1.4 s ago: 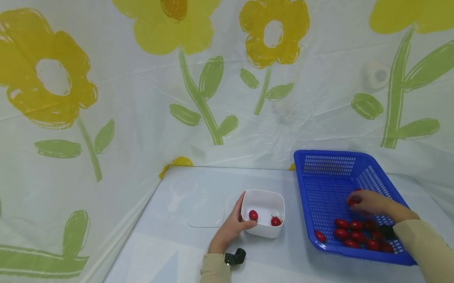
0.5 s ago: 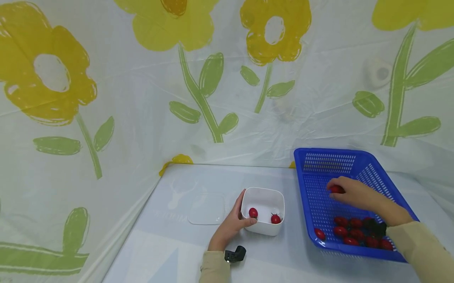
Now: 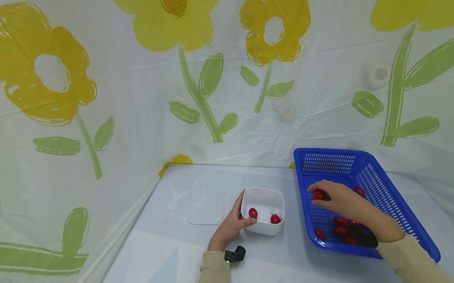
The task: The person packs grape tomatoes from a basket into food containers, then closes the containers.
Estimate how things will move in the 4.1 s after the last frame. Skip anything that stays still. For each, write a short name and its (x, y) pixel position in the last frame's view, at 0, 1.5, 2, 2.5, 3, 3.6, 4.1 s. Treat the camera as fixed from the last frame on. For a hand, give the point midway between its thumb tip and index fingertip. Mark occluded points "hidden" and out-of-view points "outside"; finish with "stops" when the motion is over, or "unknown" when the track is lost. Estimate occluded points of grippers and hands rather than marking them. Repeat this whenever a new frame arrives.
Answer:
red grape tomato: (319, 195) (275, 204) (276, 206) (272, 209) (262, 205) (269, 210) (269, 210)
right hand: (310, 198) (269, 205) (267, 205) (264, 209) (262, 212) (263, 212) (271, 209)

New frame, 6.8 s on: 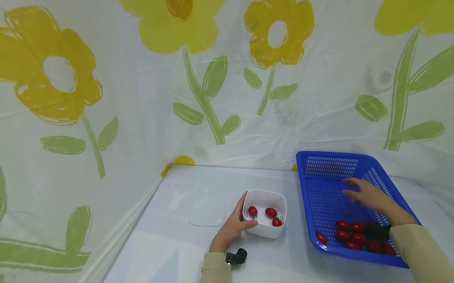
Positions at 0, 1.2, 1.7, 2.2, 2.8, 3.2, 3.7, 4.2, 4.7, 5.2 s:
red grape tomato: hidden (358, 197) (355, 199) (355, 199) (354, 190) (350, 187) (342, 187) (325, 191) (308, 196) (286, 200)
right hand: (343, 188) (356, 201) (353, 205) (352, 204) (348, 194) (344, 190) (336, 189) (321, 191) (306, 195) (283, 201)

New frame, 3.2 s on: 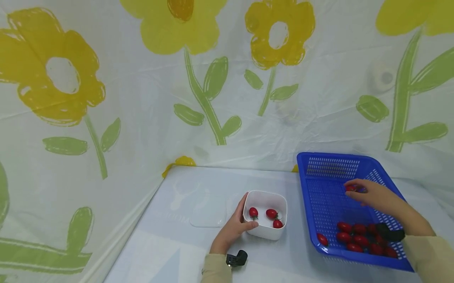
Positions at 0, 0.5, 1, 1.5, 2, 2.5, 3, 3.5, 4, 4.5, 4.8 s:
red grape tomato: (351, 188) (343, 188) (326, 192) (309, 197) (287, 201) (272, 209) (270, 215) (271, 220) (265, 224) stops
right hand: (345, 192) (337, 190) (322, 192) (307, 196) (284, 203) (269, 210) (267, 219) (266, 220) (269, 213) (291, 209) (301, 211)

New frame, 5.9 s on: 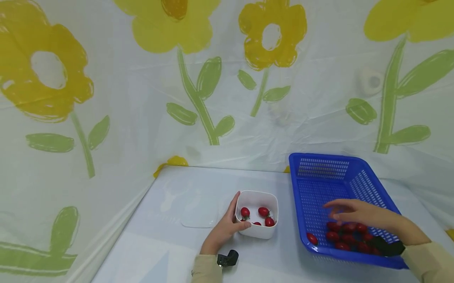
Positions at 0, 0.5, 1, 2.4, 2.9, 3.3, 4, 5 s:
red grape tomato: (348, 227) (348, 227) (348, 227) (341, 211) (335, 200) (325, 201) (306, 201) (284, 196)
right hand: (331, 213) (338, 215) (339, 222) (336, 216) (329, 203) (321, 202) (302, 200) (281, 196)

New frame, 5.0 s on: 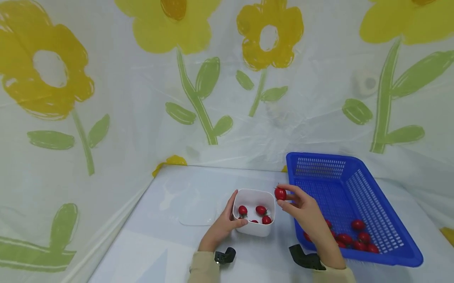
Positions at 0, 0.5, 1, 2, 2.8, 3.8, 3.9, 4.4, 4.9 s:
red grape tomato: (280, 193) (268, 197) (255, 205) hidden (252, 218) stops
right hand: (277, 194) (265, 198) (251, 206) (248, 210) (249, 206) (266, 203) (268, 205) (285, 214) (303, 213)

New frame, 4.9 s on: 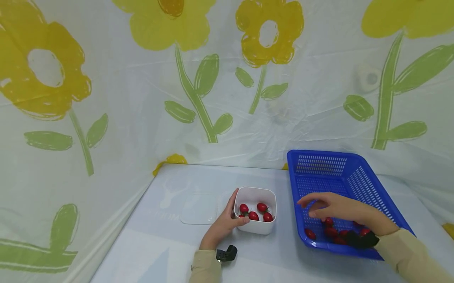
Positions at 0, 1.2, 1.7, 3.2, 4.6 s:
red grape tomato: (328, 222) hidden (335, 220) (329, 203) (297, 196)
right hand: (305, 211) (326, 217) (332, 223) (324, 203) (293, 194)

